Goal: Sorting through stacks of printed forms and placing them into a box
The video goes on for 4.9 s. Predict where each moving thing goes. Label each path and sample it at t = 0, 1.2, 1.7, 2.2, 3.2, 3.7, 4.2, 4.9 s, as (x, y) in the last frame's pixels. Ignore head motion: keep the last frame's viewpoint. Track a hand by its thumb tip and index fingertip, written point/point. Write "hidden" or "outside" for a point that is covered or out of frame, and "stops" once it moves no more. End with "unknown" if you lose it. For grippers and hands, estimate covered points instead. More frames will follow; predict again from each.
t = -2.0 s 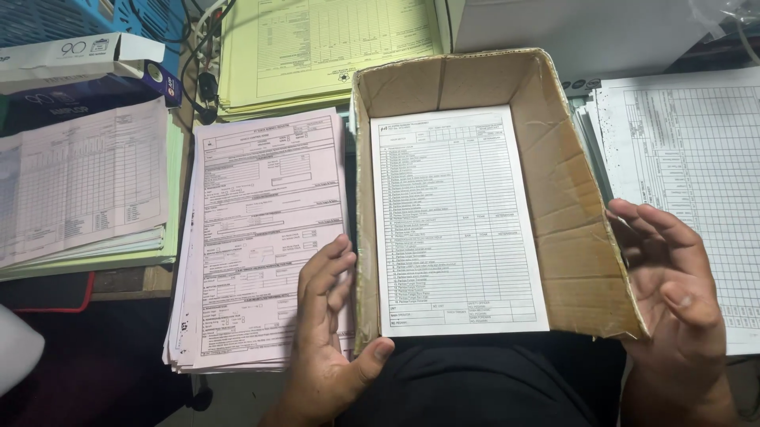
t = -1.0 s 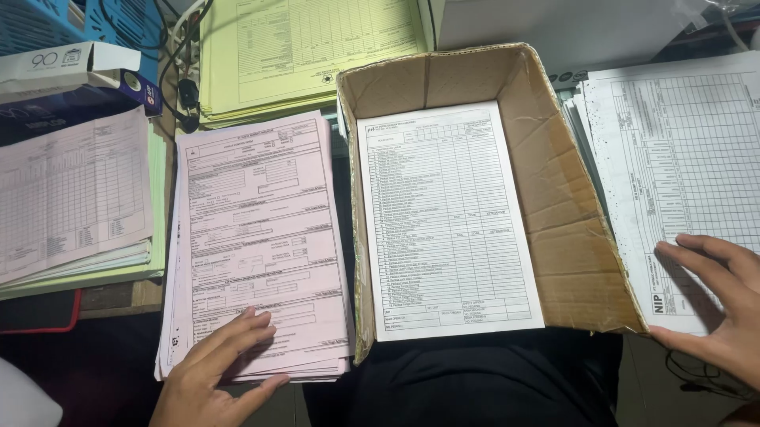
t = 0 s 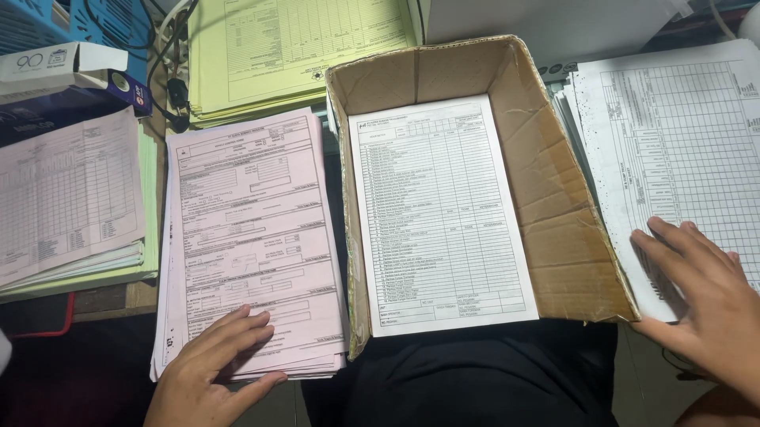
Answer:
pink form with sections: (252, 243) (252, 243) (256, 243) (258, 232) (254, 194) (441, 218) (426, 228) (369, 217)
white NIP grid form: (677, 180) (683, 181) (679, 160) (672, 179) hidden hidden (531, 186) (445, 224)
left hand: (283, 382)/(272, 329) (278, 381)/(272, 338) (266, 378)/(272, 352) (231, 350)/(249, 334) (281, 331)/(294, 313) (501, 339)/(497, 342) (484, 323)/(486, 317) (466, 400)/(463, 352)
right hand: (635, 323)/(637, 239) (685, 312)/(661, 280) (745, 240)/(722, 235) (689, 310)/(673, 268) unknown

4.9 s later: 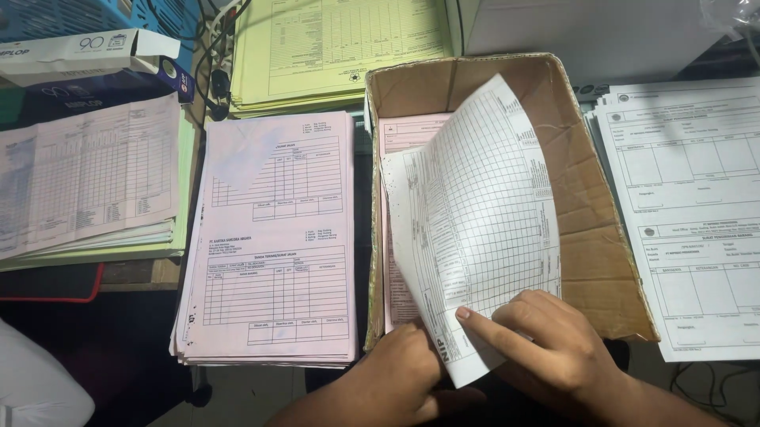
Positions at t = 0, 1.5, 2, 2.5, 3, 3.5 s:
white NIP grid form: (475, 225) (458, 220) stops
left hand: (478, 399)/(478, 353) (358, 406)/(351, 386) (356, 390)/(349, 373) (358, 386)/(349, 371) (345, 378)/(336, 358) (310, 364)/(309, 324)
right hand: (486, 334)/(464, 307) (444, 338)/(431, 302) (452, 337)/(434, 298) (451, 343)/(432, 294) (478, 393)/(451, 333) unknown

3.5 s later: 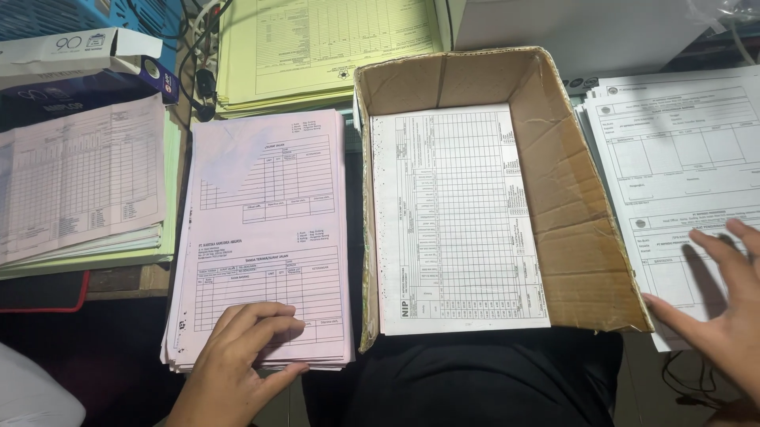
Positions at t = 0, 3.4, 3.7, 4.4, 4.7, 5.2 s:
pink form with two tables: (265, 236) (465, 228) (457, 218) (395, 292) (395, 292) hidden
white form with two tables: (686, 206) hidden (625, 242) (460, 208) (449, 226) (445, 217)
left hand: (306, 368)/(304, 328) (512, 325)/(523, 319) (505, 320)/(514, 309) (493, 424)/(505, 417) outside outside

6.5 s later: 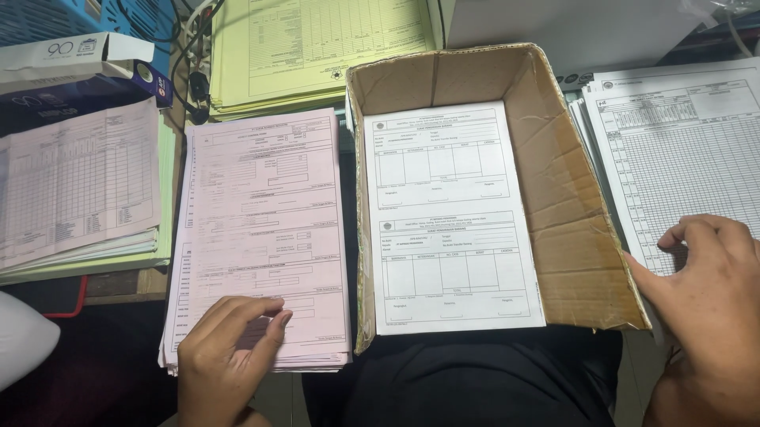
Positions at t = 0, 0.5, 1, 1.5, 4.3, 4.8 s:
faded pink form: (266, 235) (266, 235) (266, 235) (266, 235) (239, 220) (424, 226)
left hand: (286, 316)/(280, 307) (287, 319)/(283, 309) (283, 332)/(275, 313) (285, 352)/(276, 320) (221, 310)/(197, 316) (481, 321)/(494, 296)
right hand: (632, 257)/(668, 248) (672, 245)/(667, 247) (671, 243)/(686, 253) (678, 243)/(684, 248) unknown

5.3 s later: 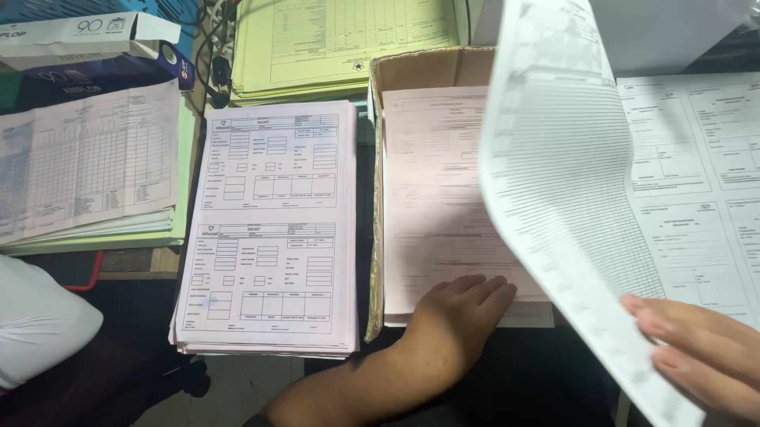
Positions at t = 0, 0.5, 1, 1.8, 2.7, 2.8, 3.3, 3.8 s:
faded pink form: (451, 204) (409, 211) (409, 211) hidden hidden hidden hidden hidden
left hand: (497, 312)/(508, 295) (483, 335)/(495, 297) outside (337, 409)/(346, 416) (431, 328)/(377, 217) (426, 314)/(376, 220) (354, 321)/(350, 274) (337, 312)/(333, 285)

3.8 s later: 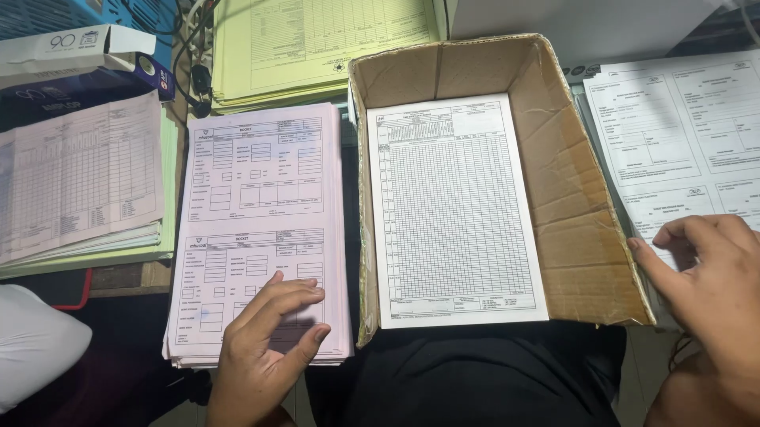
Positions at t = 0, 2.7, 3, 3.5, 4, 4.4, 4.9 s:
pink docket form: (255, 231) (432, 218) (397, 235) (397, 235) hidden hidden hidden
white four-panel form: (686, 184) hidden (463, 213) (439, 206) (445, 213) (446, 211) (443, 206)
left hand: (326, 328)/(320, 301) (507, 319)/(516, 310) (494, 341)/(501, 310) outside/(504, 412) (469, 425)/(504, 419) (475, 421)/(493, 414) (476, 397)/(482, 386)

